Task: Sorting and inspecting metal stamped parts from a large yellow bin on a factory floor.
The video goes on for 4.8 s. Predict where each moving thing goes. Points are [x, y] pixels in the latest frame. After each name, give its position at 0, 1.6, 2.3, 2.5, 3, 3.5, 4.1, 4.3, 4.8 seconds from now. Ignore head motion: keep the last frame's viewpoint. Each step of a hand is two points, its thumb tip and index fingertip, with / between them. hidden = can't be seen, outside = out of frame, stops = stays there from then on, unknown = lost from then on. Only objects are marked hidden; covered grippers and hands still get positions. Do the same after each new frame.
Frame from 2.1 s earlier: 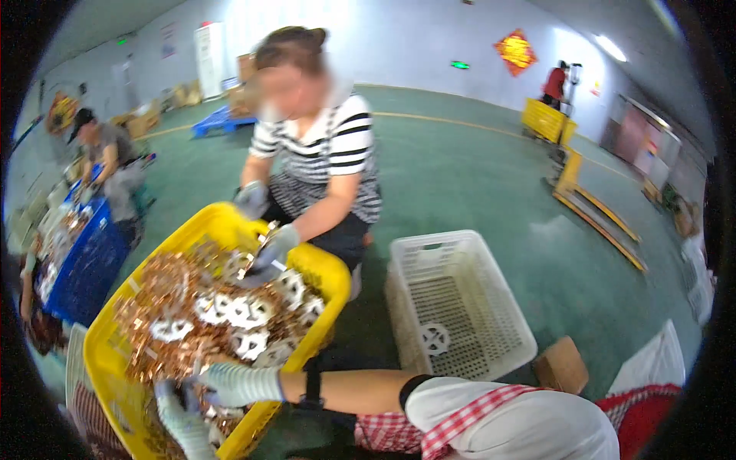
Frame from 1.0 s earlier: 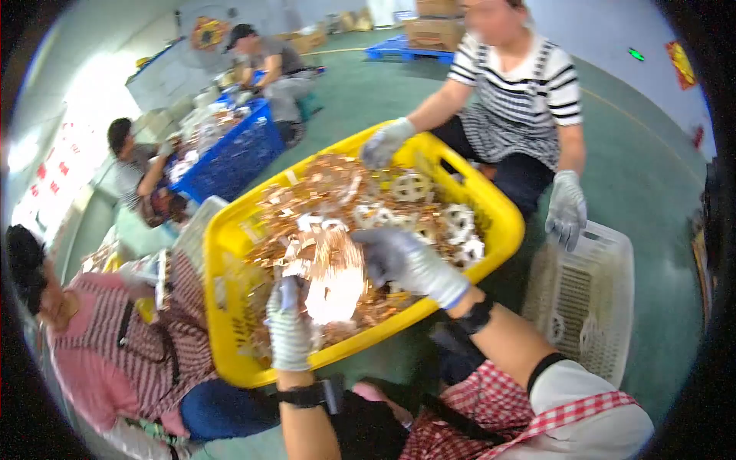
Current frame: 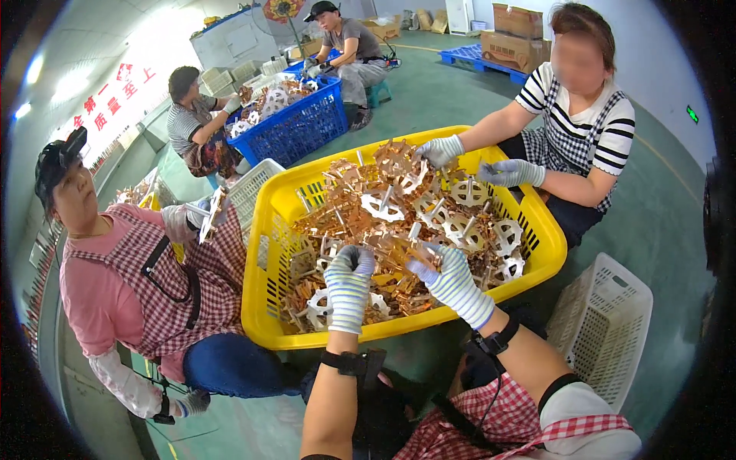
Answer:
round copper stamped plate with pins: [398, 251] [400, 259] [414, 256] [471, 240] [619, 342] [599, 353] hidden hidden hidden
round copper stamped plate with pins: hidden hidden hidden hidden hidden [326, 305] [339, 271] [390, 214] [486, 209]
left hand: [362, 248]/[362, 260] [389, 249]/[384, 257] [410, 259]/[397, 256] [417, 277]/[415, 287] [311, 249]/[314, 239] [330, 279]/[330, 276] [342, 264]/[340, 257] [374, 248]/[376, 235] [356, 237]/[354, 225]
right hand: [404, 267]/[414, 250] [404, 275]/[403, 254] [423, 267]/[418, 241] [478, 238]/[481, 228] [626, 308]/[628, 305] [430, 220]/[417, 230] [438, 227]/[427, 237] [435, 224]/[412, 248] [527, 207]/[517, 198]

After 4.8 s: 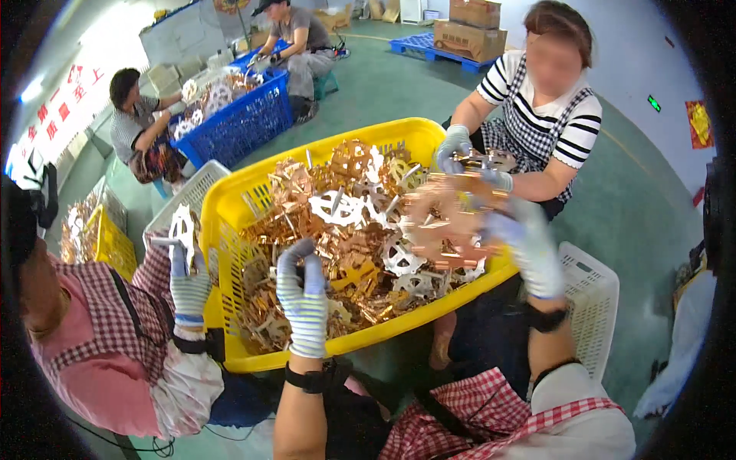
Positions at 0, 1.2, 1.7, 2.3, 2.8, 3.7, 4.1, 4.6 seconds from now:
round copper stamped plate with pins: hidden [420, 195] [381, 243] [384, 239] [430, 190] [384, 249] [396, 241] [387, 252]
left hand: [314, 259]/[311, 246] [302, 251]/[304, 241] [339, 243]/[339, 233] [334, 239]/[338, 247] [367, 264]/[362, 266] [341, 244]/[339, 255] [328, 253]/[332, 254] [353, 249]/[338, 251]
right hand: [498, 219]/[486, 208] [419, 228]/[421, 222] [420, 208]/[399, 203] [395, 264]/[392, 247] [433, 214]/[434, 200] [389, 272]/[394, 254] [401, 256]/[411, 242] [398, 267]/[394, 251]

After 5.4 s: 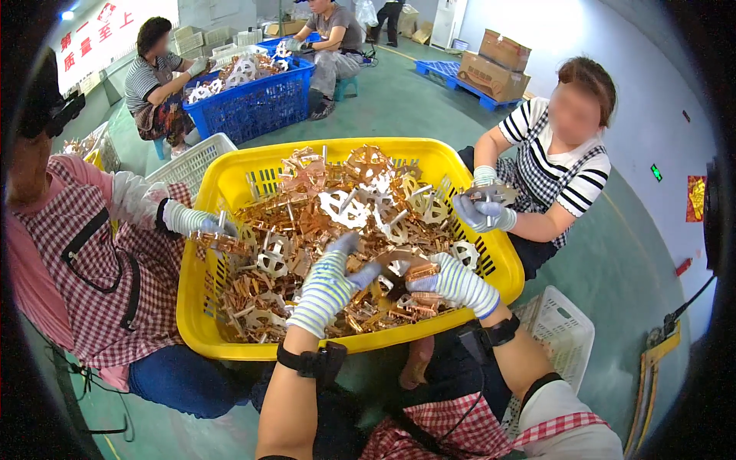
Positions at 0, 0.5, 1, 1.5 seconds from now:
round copper stamped plate with pins: [408, 279] [413, 227] [405, 247] [398, 255]
left hand: [375, 264]/[358, 244] [392, 261]/[391, 264] [363, 250]/[355, 257] [364, 240]/[365, 249]
right hand: [412, 285]/[410, 281] [416, 266]/[411, 248] [405, 268]/[408, 255] [401, 272]/[406, 258]

